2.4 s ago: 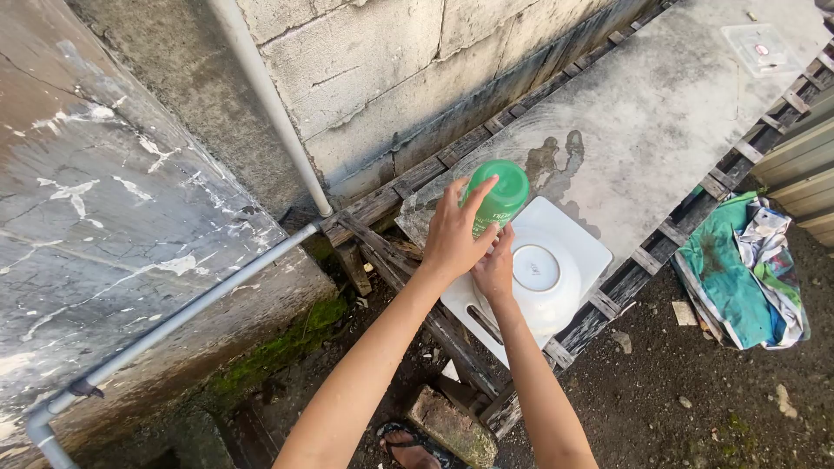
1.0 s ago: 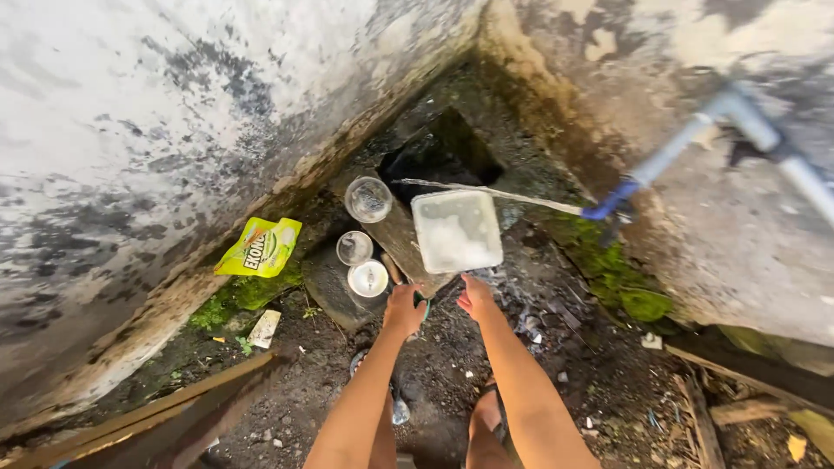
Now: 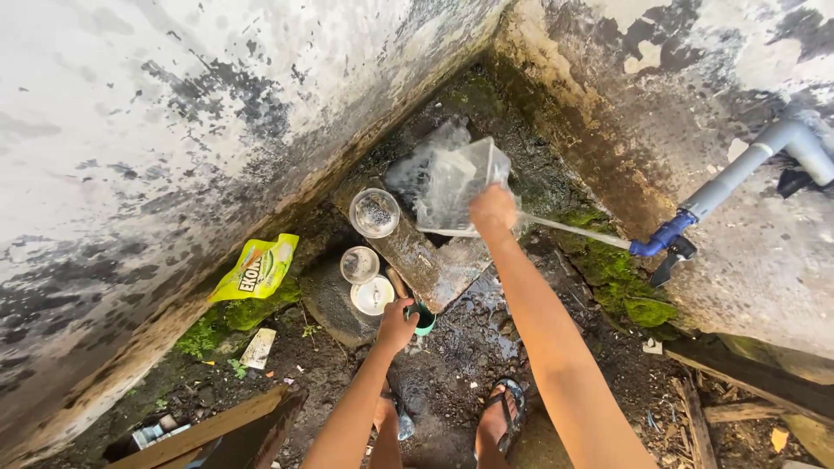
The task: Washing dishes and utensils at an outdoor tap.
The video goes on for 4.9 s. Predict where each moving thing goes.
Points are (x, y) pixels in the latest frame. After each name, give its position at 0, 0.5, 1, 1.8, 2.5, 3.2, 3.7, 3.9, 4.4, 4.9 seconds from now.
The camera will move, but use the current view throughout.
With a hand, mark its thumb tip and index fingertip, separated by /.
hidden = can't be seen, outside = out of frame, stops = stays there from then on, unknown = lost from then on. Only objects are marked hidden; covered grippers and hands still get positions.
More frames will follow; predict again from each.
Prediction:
clear square plastic container: (464, 189) (508, 227) (516, 214) (531, 229) (564, 202) (479, 188) (536, 171) (552, 190) (540, 231) (523, 225)
left hand: (418, 312)/(411, 299) (446, 213)/(451, 230) (482, 234)/(456, 205) (485, 205)/(457, 185) (484, 219)/(492, 208) (464, 236)/(416, 208) (437, 235)/(415, 224) (460, 227)/(449, 218) (499, 241)/(471, 227) (487, 260)/(450, 219)
right hand: (481, 199)/(488, 200) (540, 240)/(507, 224) (578, 261)/(567, 259) (590, 244)/(577, 246) (544, 289)/(554, 284) (488, 275)/(472, 262) (545, 220)/(534, 216) (586, 245)/(557, 229) (585, 269)/(557, 260) (571, 260)/(547, 254)

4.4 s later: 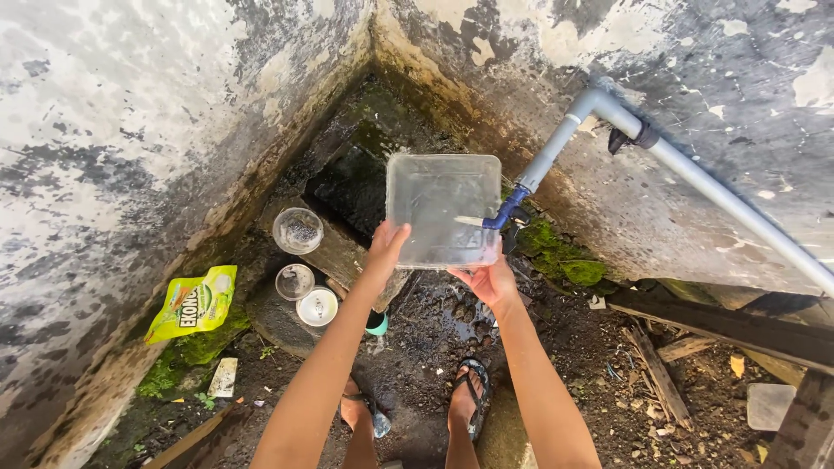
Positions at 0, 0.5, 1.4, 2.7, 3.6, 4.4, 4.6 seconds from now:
clear square plastic container: (443, 211) (422, 208) (420, 216) (434, 206) (381, 212) (391, 227) (388, 230)
left hand: (410, 228)/(391, 220) (399, 248)/(365, 216) (376, 242)/(402, 246) (363, 218)/(367, 223) (339, 258)/(323, 227) (337, 275)/(330, 239) (333, 276)/(326, 238)
right hand: (496, 238)/(472, 235) (479, 232)/(460, 231) (492, 222)/(459, 232) (459, 243)/(468, 242) (465, 224)/(453, 218) (446, 182)/(405, 188) (443, 183)/(409, 188)

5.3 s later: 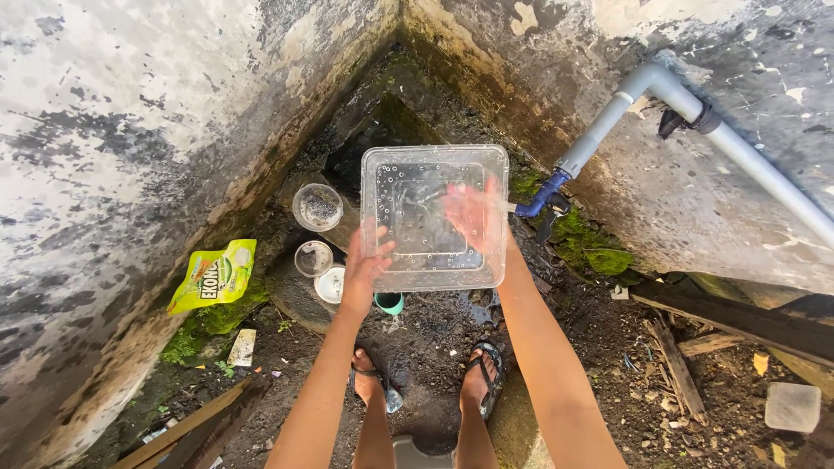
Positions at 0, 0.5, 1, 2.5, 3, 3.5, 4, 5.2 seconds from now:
clear square plastic container: (434, 218) (442, 220) (456, 214) (559, 296) outside outside outside hidden
left hand: (376, 258)/(369, 219) (385, 255)/(378, 220) (402, 242)/(398, 211) (596, 355)/(614, 310) outside outside outside (332, 323)/(319, 319)
right hand: (496, 180)/(452, 187) (499, 178)/(464, 186) (518, 191)/(493, 195) (596, 335)/(586, 331) outside outside outside (364, 282)/(367, 281)

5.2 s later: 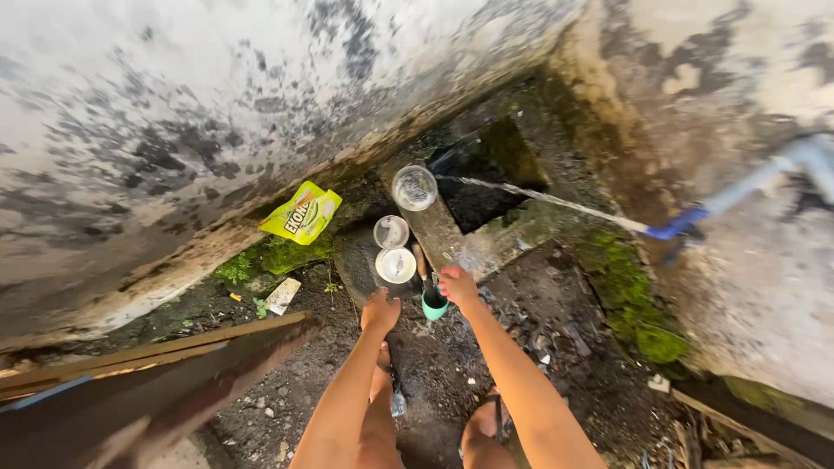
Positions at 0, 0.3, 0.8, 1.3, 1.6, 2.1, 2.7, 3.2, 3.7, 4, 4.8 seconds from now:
round white plastic cup: (396, 264) (396, 266) (414, 281) (503, 239) (528, 228) (559, 228) (604, 243) (601, 243) (564, 234) (537, 252) (554, 247)
small clear plastic jar: (391, 232) (391, 234) (419, 240) (590, 194) (661, 200) (678, 202) (697, 212) (685, 220) (729, 206) (666, 231) (677, 224)
left hand: (399, 298)/(386, 289) (393, 279)/(374, 274) (404, 290)/(388, 277) (477, 239)/(460, 246) (504, 229)/(472, 229) (535, 229)/(508, 210) (593, 213)/(582, 218) (613, 217)/(590, 217) (552, 222)/(532, 206) (523, 245)/(502, 221) (531, 247)/(523, 216)
right hand: (439, 272)/(440, 272) (411, 248)/(420, 238) (439, 253)/(435, 239) (578, 217)/(565, 214) (593, 228)/(577, 219) (604, 245)/(627, 230) (637, 249)/(647, 236) (622, 247)/(609, 243) (599, 236)/(604, 241) (607, 255)/(597, 253) (603, 244)/(600, 244)

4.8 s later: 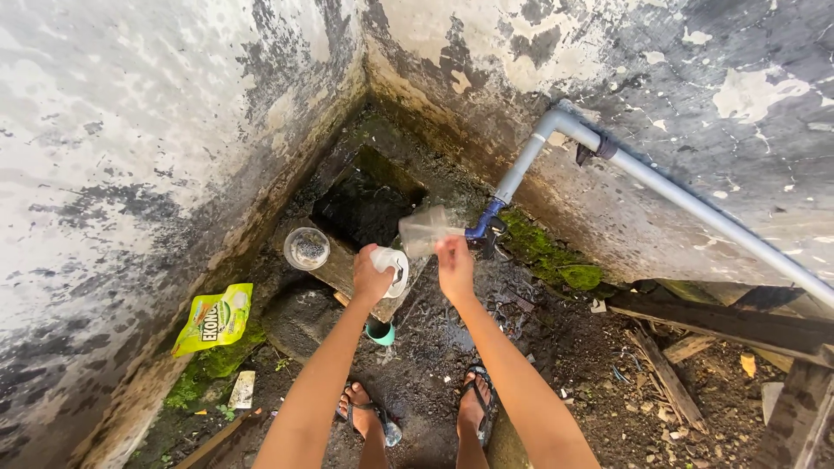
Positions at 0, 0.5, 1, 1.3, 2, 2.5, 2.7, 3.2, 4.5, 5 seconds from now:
round white plastic cup: (390, 271) (390, 271) (399, 250) (416, 229) (399, 227) (412, 245) (421, 219) (405, 247) (467, 283) outside
small clear plastic jar: (430, 232) (421, 221) (432, 243) (455, 267) (451, 269) (424, 291) (420, 286) (419, 282) (479, 305) outside
left hand: (392, 268)/(374, 243) (390, 269)/(374, 243) (400, 254)/(384, 225) (417, 244)/(409, 207) (383, 223)/(375, 210) (408, 259)/(411, 227) (416, 246)/(427, 237) (388, 266)/(386, 243) (443, 305)/(455, 262) outside
right hand: (437, 243)/(439, 243) (419, 230)/(424, 231) (460, 244)/(442, 246) (496, 251)/(455, 262) (480, 266)/(454, 266) (417, 324)/(431, 260) (417, 320)/(429, 257) (407, 304)/(431, 245) (507, 295)/(486, 290) outside

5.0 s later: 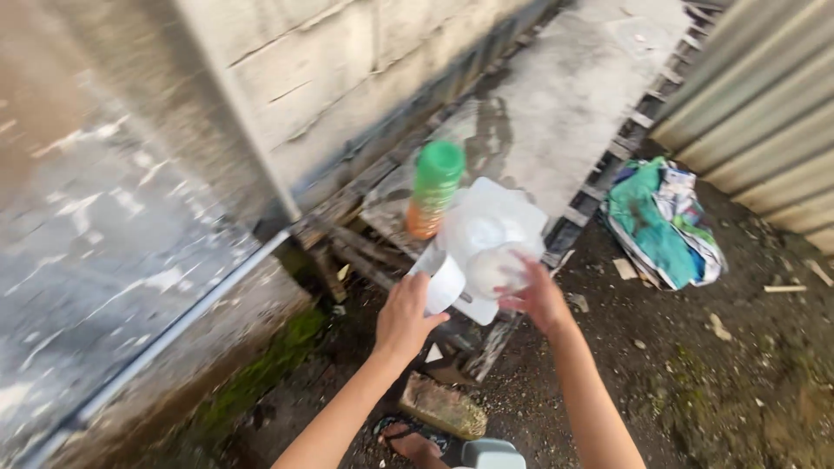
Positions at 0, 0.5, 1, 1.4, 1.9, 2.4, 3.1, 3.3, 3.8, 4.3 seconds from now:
round white plastic cup: (439, 280) (566, 150) (533, 157) (556, 151) hidden hidden hidden hidden hidden hidden
small clear plastic jar: (496, 271) (585, 180) (563, 188) (587, 179) hidden hidden hidden hidden hidden hidden
left hand: (445, 316)/(424, 281) (563, 183)/(571, 148) (540, 185)/(537, 165) (540, 219)/(538, 204) outside outside outside outside outside outside
right hand: (528, 259)/(511, 253) (616, 169)/(595, 175) (583, 178)/(578, 194) (558, 212)/(567, 201) outside outside outside outside outside outside

